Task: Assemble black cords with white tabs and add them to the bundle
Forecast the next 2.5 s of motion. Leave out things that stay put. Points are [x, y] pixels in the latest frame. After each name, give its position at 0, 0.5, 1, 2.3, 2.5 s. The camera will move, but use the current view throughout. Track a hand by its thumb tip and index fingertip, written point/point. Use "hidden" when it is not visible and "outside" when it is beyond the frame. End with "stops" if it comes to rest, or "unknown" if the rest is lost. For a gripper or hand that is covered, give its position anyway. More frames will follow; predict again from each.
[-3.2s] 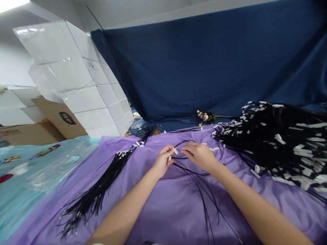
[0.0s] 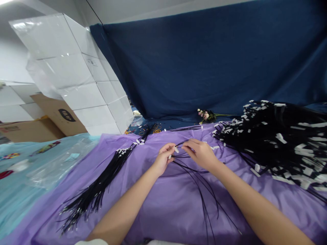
left hand: [176, 148]/[176, 147] [177, 148]/[176, 148] [177, 149]/[177, 149] [177, 154]/[177, 154] [178, 154]/[178, 155]

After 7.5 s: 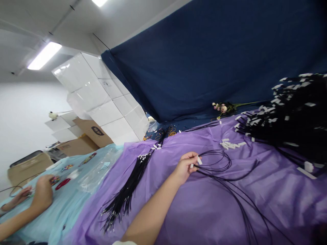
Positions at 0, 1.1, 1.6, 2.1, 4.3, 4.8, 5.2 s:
small bunch of black cords with white tabs: [212, 171] [212, 170] [202, 163] [197, 170] [190, 161] [189, 160] [188, 158]
left hand: [200, 158]/[199, 158] [199, 158]/[198, 158] [189, 150]/[189, 153] unknown

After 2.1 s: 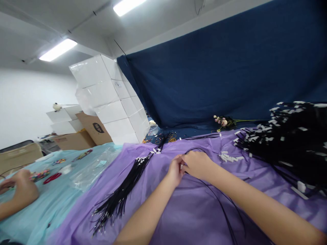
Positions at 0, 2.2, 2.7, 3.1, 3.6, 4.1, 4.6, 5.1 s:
small bunch of black cords with white tabs: [197, 178] [190, 169] [190, 168] [188, 165] [189, 165] [192, 167] stops
right hand: [185, 165]/[185, 163] [185, 158]/[181, 158] [190, 145]/[186, 147] [204, 131]/[199, 132] [199, 136]/[196, 136] [185, 154]/[188, 156] [190, 145]/[195, 149] [190, 146]/[196, 150]

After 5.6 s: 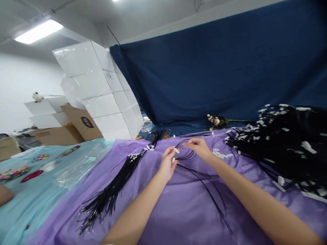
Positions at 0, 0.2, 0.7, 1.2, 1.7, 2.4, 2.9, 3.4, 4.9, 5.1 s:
small bunch of black cords with white tabs: [185, 163] [185, 163] [186, 163] [187, 163] [187, 165] [188, 166] [187, 165] [182, 161] [178, 153] [178, 155]
left hand: [176, 149]/[176, 149] [176, 149]/[176, 148] [177, 148]/[176, 148] [179, 149]/[178, 149] [179, 151]/[179, 152] [180, 154]/[180, 156] [179, 152]/[178, 153] [172, 147]/[171, 147] stops
right hand: [184, 143]/[189, 148] [184, 143]/[190, 148] [184, 143]/[191, 148] [184, 143]/[190, 148] [183, 151]/[179, 150] [182, 152]/[181, 157] [184, 151]/[180, 150] [185, 149]/[183, 140] [180, 161]/[180, 165] [181, 163]/[181, 166]

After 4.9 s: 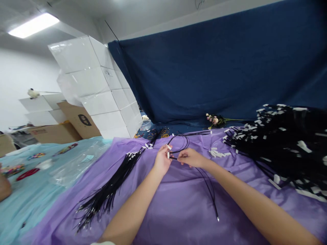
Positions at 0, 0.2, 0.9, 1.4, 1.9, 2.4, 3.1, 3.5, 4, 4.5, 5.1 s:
small bunch of black cords with white tabs: [177, 152] [177, 153] [175, 154] [175, 158] [172, 160] [169, 163] [164, 161] [161, 158] [153, 153] [157, 157] [170, 160]
left hand: [169, 146]/[168, 146] [169, 147]/[168, 147] [167, 145]/[165, 145] [166, 144]/[165, 144] [165, 145]/[166, 143] [165, 147]/[165, 146] [161, 144]/[162, 143] [157, 141]/[157, 142] [146, 140]/[146, 138] [154, 142]/[154, 140] [163, 145]/[162, 145]
right hand: [179, 160]/[179, 163] [179, 161]/[179, 164] [174, 161]/[174, 165] [173, 160]/[174, 166] [175, 163]/[176, 163] [175, 164]/[175, 163] [173, 166]/[175, 165] [176, 189]/[166, 165] [179, 193]/[167, 160] [173, 163]/[175, 155] [171, 160]/[175, 156]

